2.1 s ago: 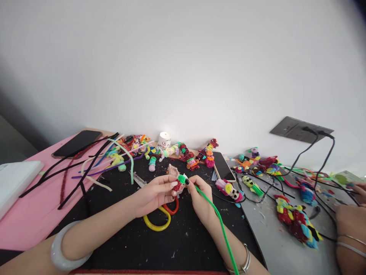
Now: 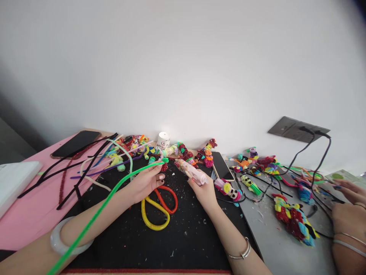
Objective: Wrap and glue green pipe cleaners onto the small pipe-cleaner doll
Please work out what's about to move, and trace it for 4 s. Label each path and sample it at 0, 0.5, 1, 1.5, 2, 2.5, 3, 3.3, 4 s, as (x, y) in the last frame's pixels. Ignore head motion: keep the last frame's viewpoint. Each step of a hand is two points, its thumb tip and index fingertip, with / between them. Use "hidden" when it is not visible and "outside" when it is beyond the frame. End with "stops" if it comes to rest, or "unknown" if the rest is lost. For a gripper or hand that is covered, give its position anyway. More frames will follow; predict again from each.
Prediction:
small red and green pipe-cleaner doll: (164, 166) (167, 168) (167, 168) (166, 167) (165, 166) (160, 162) (173, 177) (172, 176) (174, 182)
long green pipe cleaner: (106, 201) (93, 204) (87, 197) (87, 184) (87, 185) (139, 206) (189, 216) (208, 214) (207, 216)
pale pink glue gun: (192, 172) (189, 177) (188, 176) (189, 176) (188, 175) (181, 177) stops
left hand: (165, 165)/(161, 168) (166, 167)/(164, 171) (167, 167)/(163, 172) (166, 166)/(161, 171) (164, 165)/(160, 169) (162, 163)/(161, 161) (173, 176)/(174, 174) (172, 173)/(173, 172) (174, 179)/(177, 177)
right hand: (190, 180)/(188, 174) (185, 185)/(186, 184) (185, 184)/(185, 182) (185, 182)/(184, 180) (186, 181)/(186, 181) (189, 184)/(187, 170) (177, 194)/(171, 191) (189, 185)/(185, 186) (187, 181)/(184, 185)

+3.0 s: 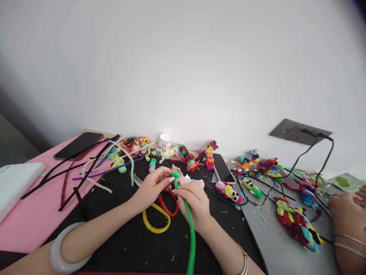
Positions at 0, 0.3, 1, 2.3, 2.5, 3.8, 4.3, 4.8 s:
small red and green pipe-cleaner doll: (174, 179) (173, 178) (175, 185) (176, 189) (176, 187) (177, 184) stops
long green pipe cleaner: (190, 219) (209, 218) (208, 219) (208, 221) (211, 220) (214, 224) (216, 222) (216, 221)
left hand: (174, 178)/(175, 176) (173, 176)/(174, 174) (175, 181)/(178, 179) (176, 186)/(180, 188) (176, 184)/(181, 184) (180, 188)/(180, 179) stops
right hand: (178, 196)/(172, 193) (190, 187)/(186, 189) (188, 183)/(185, 188) (185, 187)/(176, 195) (186, 185)/(178, 194) (186, 184)/(181, 195) (185, 183)/(184, 195) (186, 183)/(184, 194)

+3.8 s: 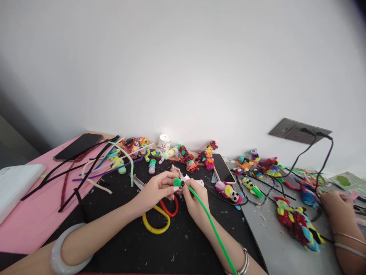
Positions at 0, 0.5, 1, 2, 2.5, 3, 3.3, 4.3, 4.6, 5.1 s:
small red and green pipe-cleaner doll: (176, 184) (176, 184) (177, 184) (170, 179) (172, 183) (176, 184) (176, 183) (174, 181) (177, 183) (177, 186)
long green pipe cleaner: (213, 224) (215, 222) (215, 221) (131, 211) (125, 215) (195, 223) (217, 224) (214, 221) (206, 220) (197, 221)
left hand: (179, 188)/(179, 179) (178, 186)/(179, 178) (178, 185)/(180, 179) (170, 178)/(174, 172) (171, 181)/(176, 174) (176, 182)/(180, 178) (177, 180)/(180, 176) (174, 179)/(178, 171) (176, 182)/(178, 176) (176, 185)/(178, 180)
right hand: (185, 184)/(180, 195) (185, 183)/(183, 195) (185, 183)/(183, 194) (185, 188)/(184, 192) (186, 188)/(185, 191) (183, 192)/(183, 186) (189, 184)/(188, 192) (187, 186)/(186, 187) (184, 188)/(182, 188) (181, 190)/(183, 195)

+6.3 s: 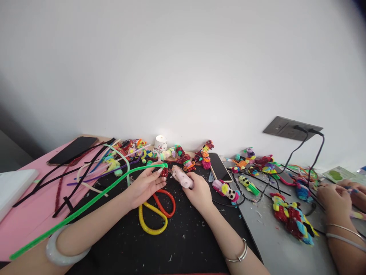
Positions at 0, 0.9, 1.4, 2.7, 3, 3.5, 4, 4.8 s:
long green pipe cleaner: (94, 199) (107, 208) (99, 201) (102, 208) (105, 211) (99, 206) (100, 196) (96, 194)
right hand: (185, 184)/(184, 179) (182, 184)/(178, 173) stops

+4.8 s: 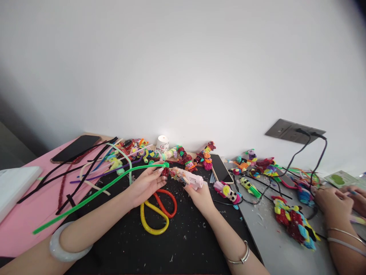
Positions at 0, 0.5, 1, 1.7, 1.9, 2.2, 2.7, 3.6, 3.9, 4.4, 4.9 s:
small red and green pipe-cleaner doll: (166, 170) (163, 166) (170, 176) (172, 180) (172, 181) (173, 183) (174, 186) (174, 184) stops
long green pipe cleaner: (99, 192) (112, 203) (168, 217) (207, 216) (207, 216) (210, 216) (210, 217) (208, 218) stops
left hand: (163, 170)/(164, 161) (161, 167)/(161, 159) (169, 175)/(171, 169) (172, 178)/(173, 172) (171, 178)/(173, 173) (171, 180)/(174, 174) (173, 183)/(175, 177) (174, 182)/(178, 176) (174, 183)/(178, 178) (176, 189)/(178, 177) (175, 189)/(177, 177)
right hand: (184, 185)/(180, 173) (189, 185)/(189, 172) (176, 193)/(173, 180) (186, 185)/(181, 182) (184, 186)/(179, 185) (185, 188)/(178, 188) (184, 188)/(175, 190) (182, 190)/(175, 201) (184, 185)/(177, 196) (184, 185)/(180, 195) (183, 186)/(182, 196)

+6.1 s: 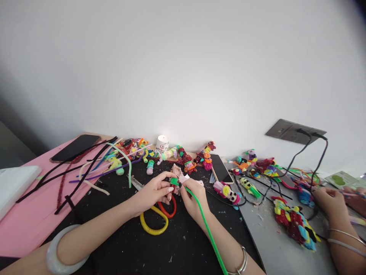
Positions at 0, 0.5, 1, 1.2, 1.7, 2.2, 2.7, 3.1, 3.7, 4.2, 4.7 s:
small red and green pipe-cleaner doll: (173, 183) (174, 186) (174, 186) (174, 186) (172, 181) (166, 171) (164, 169) (164, 170) stops
long green pipe cleaner: (205, 220) (213, 221) (209, 220) (209, 221) (166, 217) (131, 213) (117, 212) (121, 212) (124, 213) (125, 212) (128, 214)
pale pink glue gun: (180, 177) (180, 177) (180, 177) (180, 177) (180, 177) (180, 180) (187, 175) (188, 179) stops
left hand: (177, 187)/(178, 179) (178, 190)/(179, 183) (176, 187)/(179, 180) (176, 187)/(178, 182) (172, 181)/(176, 177) (166, 171)/(166, 163) (164, 170)/(164, 161) (164, 169)/(164, 161) (166, 172)/(167, 164) stops
right hand: (182, 185)/(180, 194) (181, 187)/(180, 195) (182, 187)/(180, 193) (181, 188)/(179, 193) (179, 193)/(175, 189) (188, 189)/(185, 174) (188, 183)/(187, 175) (187, 186)/(187, 185) (185, 186)/(187, 186) (187, 186)/(186, 182) (186, 186)/(185, 183)

